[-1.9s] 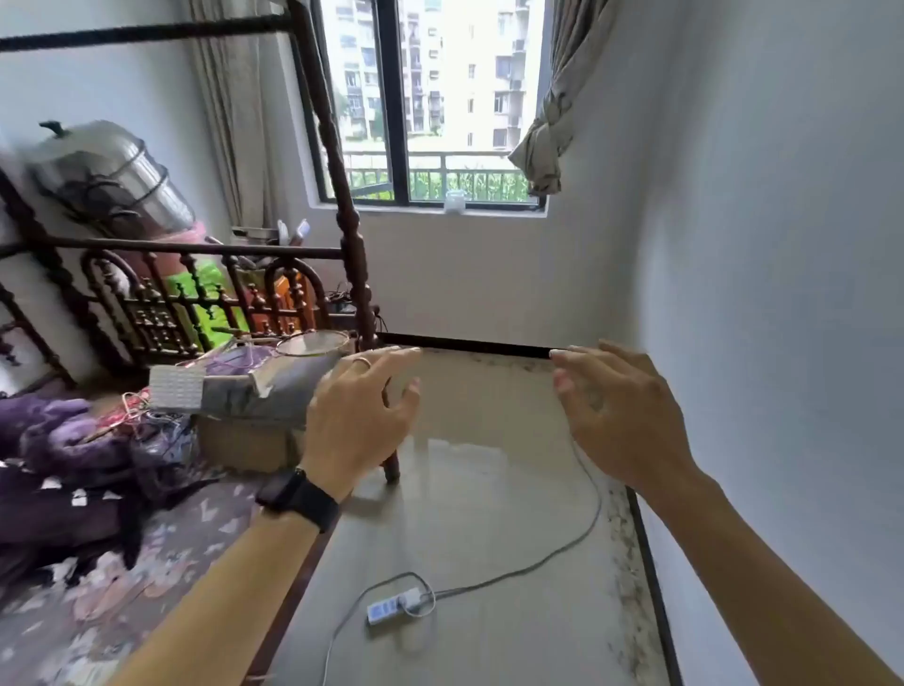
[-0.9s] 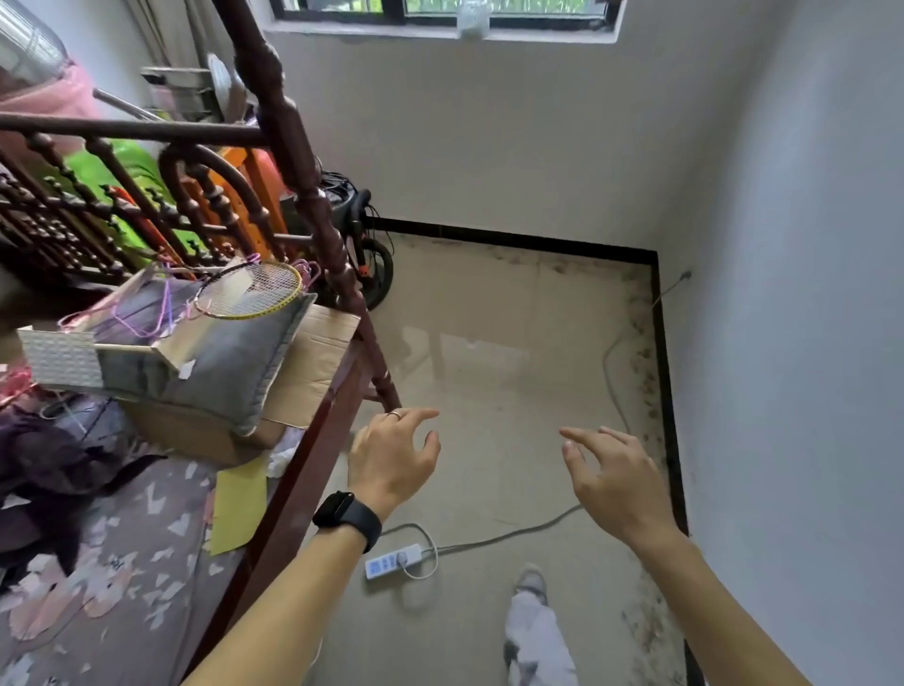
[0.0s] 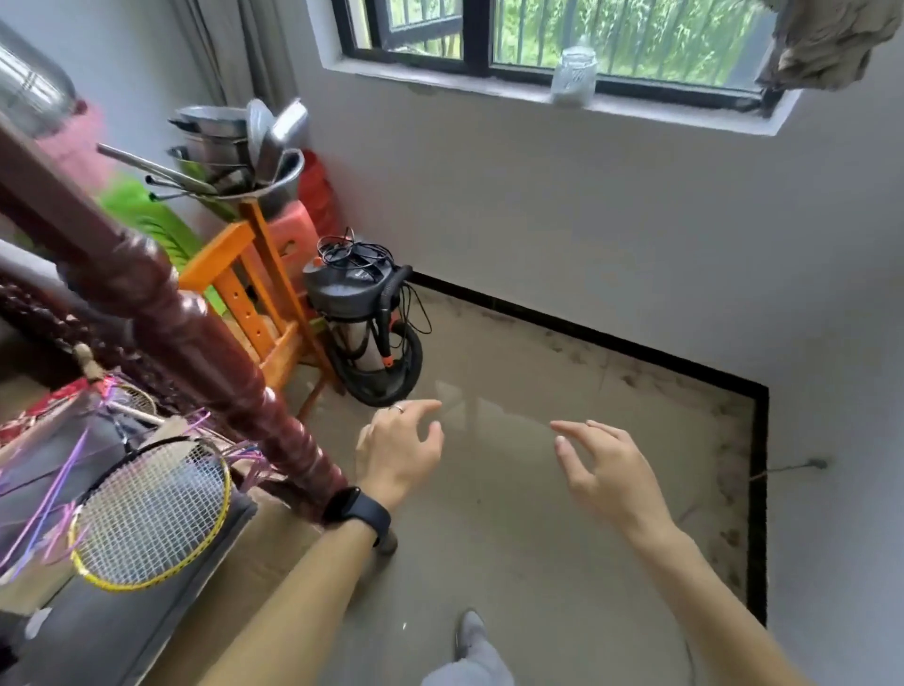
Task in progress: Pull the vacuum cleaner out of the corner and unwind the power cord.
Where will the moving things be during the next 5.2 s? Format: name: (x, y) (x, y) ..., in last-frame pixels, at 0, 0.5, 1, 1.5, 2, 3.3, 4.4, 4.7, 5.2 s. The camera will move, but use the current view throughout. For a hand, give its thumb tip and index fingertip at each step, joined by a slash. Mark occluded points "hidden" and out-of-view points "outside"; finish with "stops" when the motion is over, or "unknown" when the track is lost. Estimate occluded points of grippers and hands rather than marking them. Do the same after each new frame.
black power cord: (356, 257) (356, 257) (356, 257) (356, 257) (356, 257) (398, 292) (469, 444) (482, 459) (503, 447)
left hand: (434, 424)/(436, 401) (421, 275)/(420, 267) (376, 238)/(372, 237) (355, 246)/(351, 254) (336, 249)/(344, 270) (392, 290)/(392, 309) (470, 456)/(475, 469) (484, 475)/(484, 491) (509, 464)/(503, 467)
right hand: (559, 444)/(551, 426) (500, 256)/(492, 252) (438, 210)/(429, 211) (386, 213)/(386, 215) (354, 215)/(366, 234) (405, 285)/(403, 272) (481, 437)/(465, 413) (496, 455)/(477, 428) (493, 441)/(484, 438)

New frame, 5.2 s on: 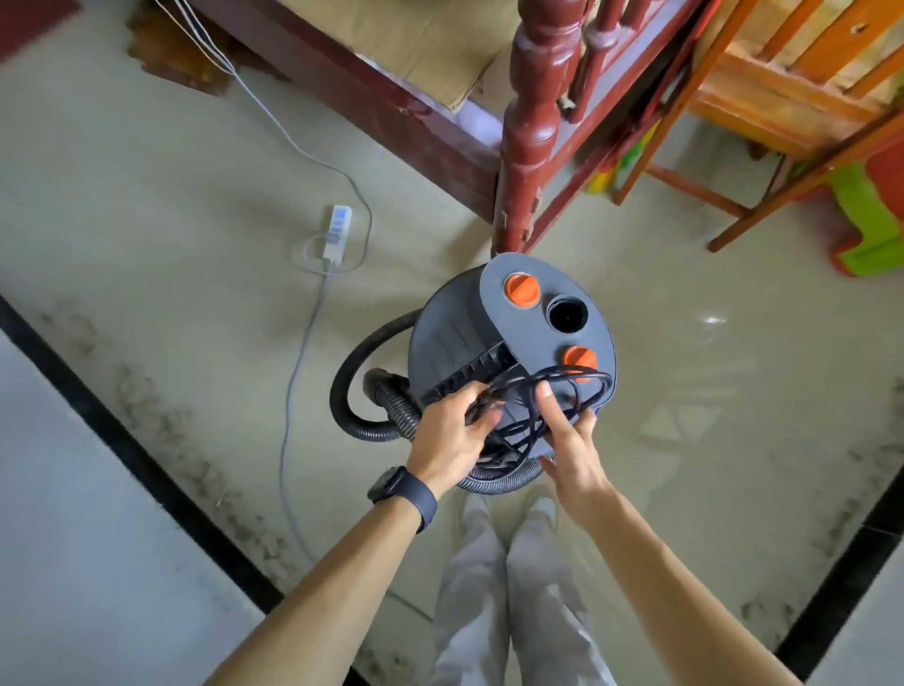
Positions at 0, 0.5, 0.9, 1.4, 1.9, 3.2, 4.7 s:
black power cord: (530, 407) (508, 410) (508, 425) (511, 437) (440, 336) outside outside
black ribbed vacuum hose with nozzle: (388, 403) (388, 403) (388, 403) (411, 430) (406, 493) (388, 426) (388, 426)
left hand: (497, 408)/(497, 398) (480, 430)/(470, 404) (491, 446)/(469, 444) (386, 392)/(404, 408) (411, 481)/(385, 487) outside outside
right hand: (530, 381)/(560, 388) (463, 396)/(520, 362) (494, 402)/(527, 395) (513, 391)/(534, 408) (454, 263)/(467, 298) unknown

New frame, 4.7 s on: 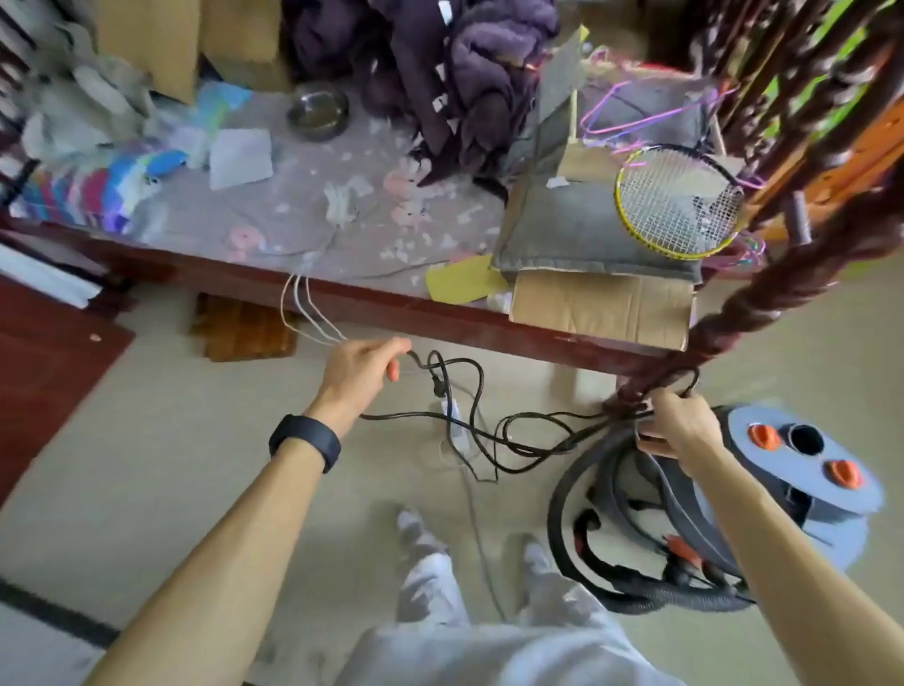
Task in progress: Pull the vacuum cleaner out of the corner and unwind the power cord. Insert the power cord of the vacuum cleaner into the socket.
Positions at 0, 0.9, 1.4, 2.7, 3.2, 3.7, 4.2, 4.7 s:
black power cord: (516, 424) (431, 438) (380, 470) (375, 455) (390, 437) (410, 447) (423, 483) (489, 403)
left hand: (409, 338)/(392, 377) (386, 420)/(388, 407) (363, 484)/(357, 447) (348, 369)/(332, 376) (328, 425)/(322, 414) (425, 434)/(422, 418) (420, 455)/(414, 467) (447, 384)/(449, 385)
right hand: (655, 397)/(650, 404) (577, 506)/(559, 495) (402, 451)/(382, 461) (427, 531)/(414, 543) (394, 453)/(395, 449) (414, 458)/(419, 440) (439, 488)/(449, 476) (497, 425)/(501, 420)

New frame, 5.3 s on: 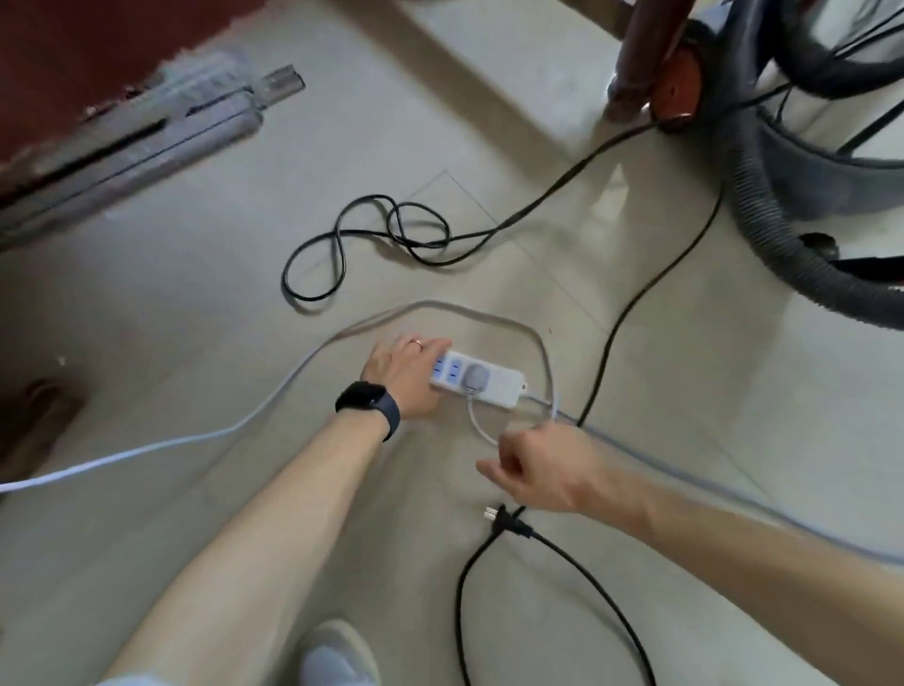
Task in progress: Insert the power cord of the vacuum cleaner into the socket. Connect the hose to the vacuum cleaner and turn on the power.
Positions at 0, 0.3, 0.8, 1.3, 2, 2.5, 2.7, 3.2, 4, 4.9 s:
black power cord: (424, 240) (434, 254) (405, 245) (404, 249) (400, 244) (409, 243) (412, 292) stops
black ribbed vacuum hose with nozzle: (798, 262) (798, 262) (798, 262) (798, 262) (798, 262) (798, 262) (798, 262) (798, 262) (798, 262) outside
white power strip: (473, 378) (468, 390) (435, 401) (425, 398) (445, 392) (421, 374) (421, 345) stops
left hand: (444, 386)/(446, 341) (446, 404)/(424, 378) (399, 421)/(393, 387) (401, 414)/(396, 386) (410, 412)/(392, 382) (393, 387)/(379, 361) (366, 364)/(364, 327) outside unknown
right hand: (481, 462)/(515, 468) (522, 521)/(528, 513) (452, 374)/(455, 376) (431, 375)/(438, 379) (429, 388)/(432, 386) (415, 369)/(428, 330) (502, 378)/(512, 339) unknown

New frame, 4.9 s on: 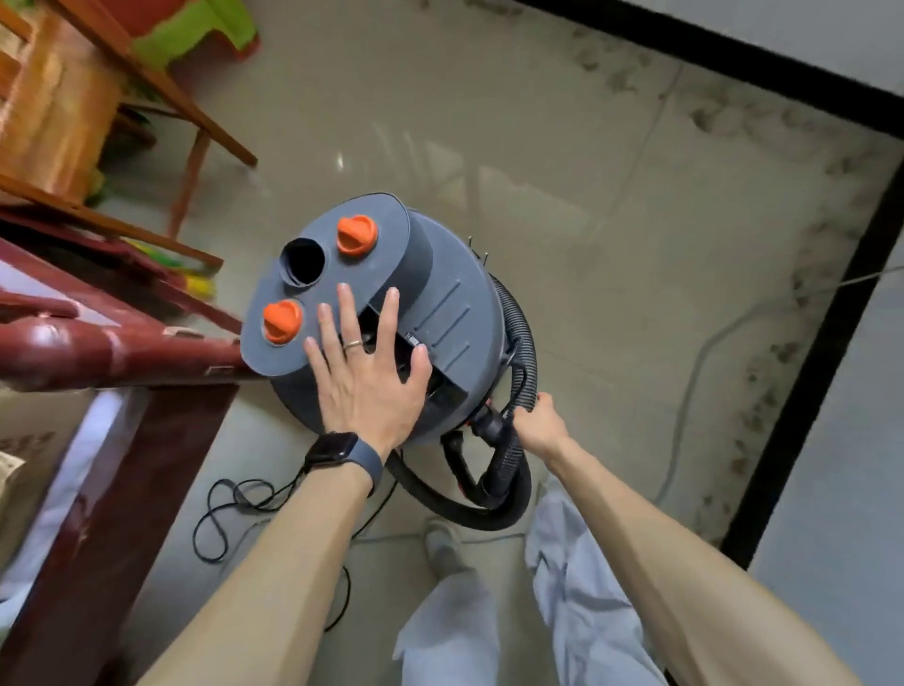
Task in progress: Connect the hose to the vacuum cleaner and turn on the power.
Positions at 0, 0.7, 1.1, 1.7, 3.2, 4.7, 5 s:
black power cord: (254, 509) (254, 509) (254, 509) (254, 509) (254, 509) (328, 512) (369, 485)
black ribbed vacuum hose with nozzle: (511, 446) (539, 265) (419, 421) (611, 486) (298, 568) (477, 526) (670, 516)
left hand: (416, 353)/(384, 295) (409, 343)/(372, 279) (230, 462)/(218, 401) outside outside/(222, 643) (466, 536)/(456, 572) (348, 525)/(340, 539)
right hand: (515, 411)/(526, 410) (448, 196)/(461, 176) (363, 558)/(312, 481) (719, 607)/(787, 463) (418, 561)/(415, 561) (514, 530)/(509, 536) (835, 443)/(888, 446)

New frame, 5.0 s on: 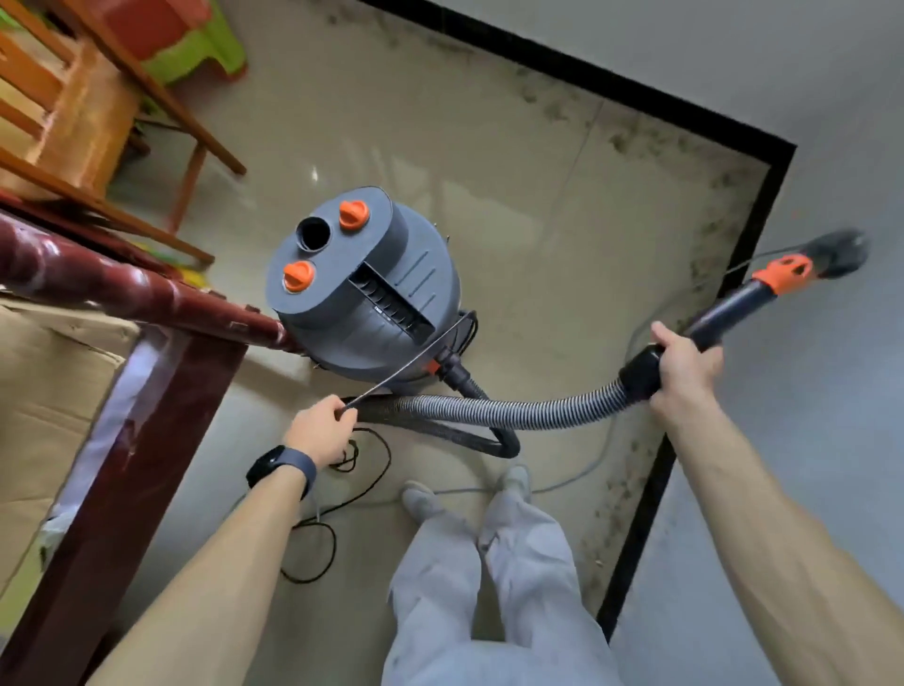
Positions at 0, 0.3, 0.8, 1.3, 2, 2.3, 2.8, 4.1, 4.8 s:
black power cord: (353, 446) (345, 471) stops
black ribbed vacuum hose with nozzle: (579, 410) (637, 381) (517, 335) (458, 308) (489, 57) (478, 109) (388, 171) stops
left hand: (353, 412)/(346, 423) (391, 382)/(377, 361) (365, 298)/(375, 244) (392, 288)/(385, 264) (348, 150)/(316, 152) (327, 143)/(294, 154) (311, 137)/(289, 138) (191, 190)/(203, 170) (255, 203)/(277, 238)
right hand: (650, 324)/(686, 330) (641, 214)/(662, 177) (489, 254)/(505, 254) (434, 261)/(448, 253) outside (398, 56)/(400, 36) (330, 124)/(346, 118) (327, 119)/(347, 115) (324, 117)/(345, 112)

